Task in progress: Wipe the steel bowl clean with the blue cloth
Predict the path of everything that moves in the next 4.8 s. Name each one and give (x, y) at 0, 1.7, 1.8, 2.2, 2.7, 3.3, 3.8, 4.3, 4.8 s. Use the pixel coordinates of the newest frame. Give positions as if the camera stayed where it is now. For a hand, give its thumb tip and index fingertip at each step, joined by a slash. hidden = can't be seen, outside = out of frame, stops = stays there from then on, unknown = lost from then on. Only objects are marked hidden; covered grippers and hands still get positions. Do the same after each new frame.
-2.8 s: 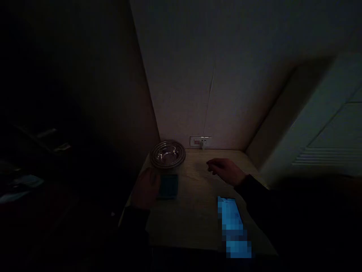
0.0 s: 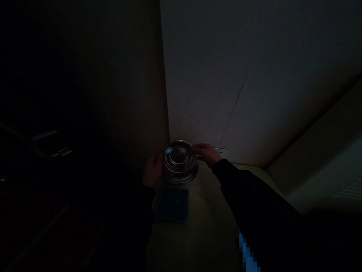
small steel bowl: (179, 156) (216, 224) (215, 226) (217, 237) (216, 233) (212, 237) stops
blue cloth: (173, 205) (173, 205) (173, 205) (173, 205) (173, 205) (173, 205) (175, 208) (174, 208) (180, 221)
left hand: (161, 154)/(163, 151) (190, 204)/(192, 196) unknown
right hand: (191, 146)/(190, 146) (227, 194)/(221, 194) (225, 197)/(221, 196) (222, 208)/(218, 202) (222, 208)/(218, 202) (223, 201)/(220, 195) (185, 197)/(184, 190) (177, 195)/(176, 188) (183, 203)/(177, 190)

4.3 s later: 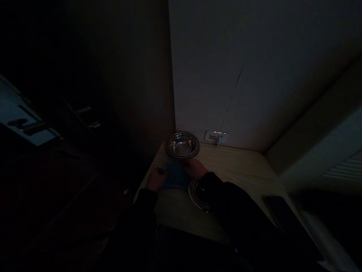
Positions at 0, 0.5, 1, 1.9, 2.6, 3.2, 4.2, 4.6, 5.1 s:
blue cloth: (176, 175) (185, 188) (255, 213) (205, 201) (201, 196) (202, 191) (200, 195) (200, 199) (202, 202)
left hand: (169, 171)/(166, 172) (174, 163)/(172, 159) (180, 176)/(180, 179) (190, 185)/(189, 181) (190, 181)/(193, 178) (189, 181)/(190, 178) (188, 182)/(188, 179) (188, 183)/(190, 179) (190, 185)/(193, 180)
right hand: (179, 167)/(179, 163) (183, 166)/(179, 158) (227, 168)/(221, 166) (216, 212)/(210, 199) (206, 214)/(197, 204) (201, 211)/(194, 203) (198, 211)/(192, 205) (200, 215)/(193, 206) (198, 215)/(193, 206)

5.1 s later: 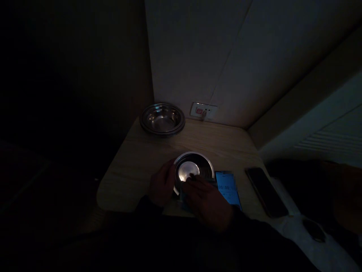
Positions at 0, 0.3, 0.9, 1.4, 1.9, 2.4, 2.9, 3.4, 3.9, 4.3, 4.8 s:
blue cloth: (197, 190) (205, 191) (193, 186) (195, 186) (203, 185) (202, 186) (196, 185) (203, 187) (200, 187) (203, 188) (197, 187)
right hand: (184, 199)/(178, 189) (197, 202)/(187, 193) (182, 195)/(176, 185) (184, 197)/(178, 190) (185, 199)/(178, 192) (189, 200)/(183, 194) (186, 200)/(179, 193) (185, 200)/(179, 195) stops

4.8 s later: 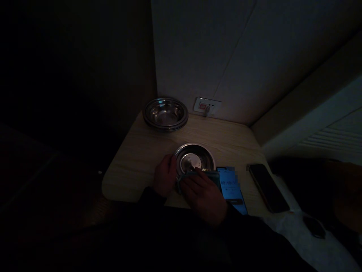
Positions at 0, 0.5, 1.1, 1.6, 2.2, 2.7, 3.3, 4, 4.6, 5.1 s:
blue cloth: (199, 181) (203, 181) (208, 180) (206, 180) (207, 179) (197, 180) (202, 179) (196, 180) (191, 180) (192, 180)
left hand: (175, 157)/(179, 158) (176, 157)/(179, 159) (175, 155)/(178, 157) (174, 161)/(177, 159) (170, 161)/(173, 155) stops
right hand: (186, 192)/(181, 187) (185, 192)/(182, 188) (196, 195)/(189, 187) (195, 195)/(187, 187) (194, 193)/(187, 187) (186, 190)/(179, 186) (190, 193)/(181, 187) (180, 190)/(173, 185) (176, 189)/(170, 183) (177, 187)/(171, 181)

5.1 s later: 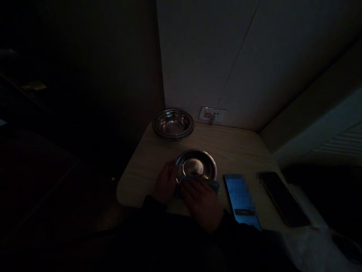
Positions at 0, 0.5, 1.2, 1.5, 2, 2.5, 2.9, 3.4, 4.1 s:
blue cloth: (199, 187) (199, 187) (202, 187) (207, 188) (205, 186) (203, 185) stops
right hand: (184, 194)/(179, 188) (184, 196)/(179, 191) (189, 195)/(181, 188) (193, 197)/(186, 190) (190, 194)/(184, 188) (191, 189)/(186, 185) (191, 189)/(185, 184) (190, 187)/(185, 184) (187, 196)/(183, 184)

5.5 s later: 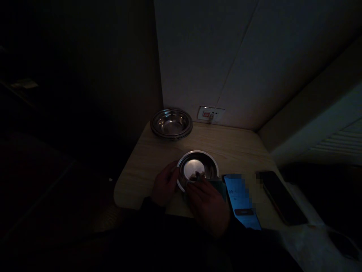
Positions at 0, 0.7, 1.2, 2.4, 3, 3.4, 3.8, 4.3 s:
blue cloth: (209, 190) (210, 185) (212, 183) (206, 184) (206, 182) (208, 182) (210, 183) (215, 182)
right hand: (189, 197)/(182, 189) (198, 194)/(192, 185) (194, 192)/(187, 188) (182, 188)/(177, 183) (183, 189)/(177, 184) (184, 189)/(178, 185) (188, 191)/(180, 187) (191, 192)/(185, 189)

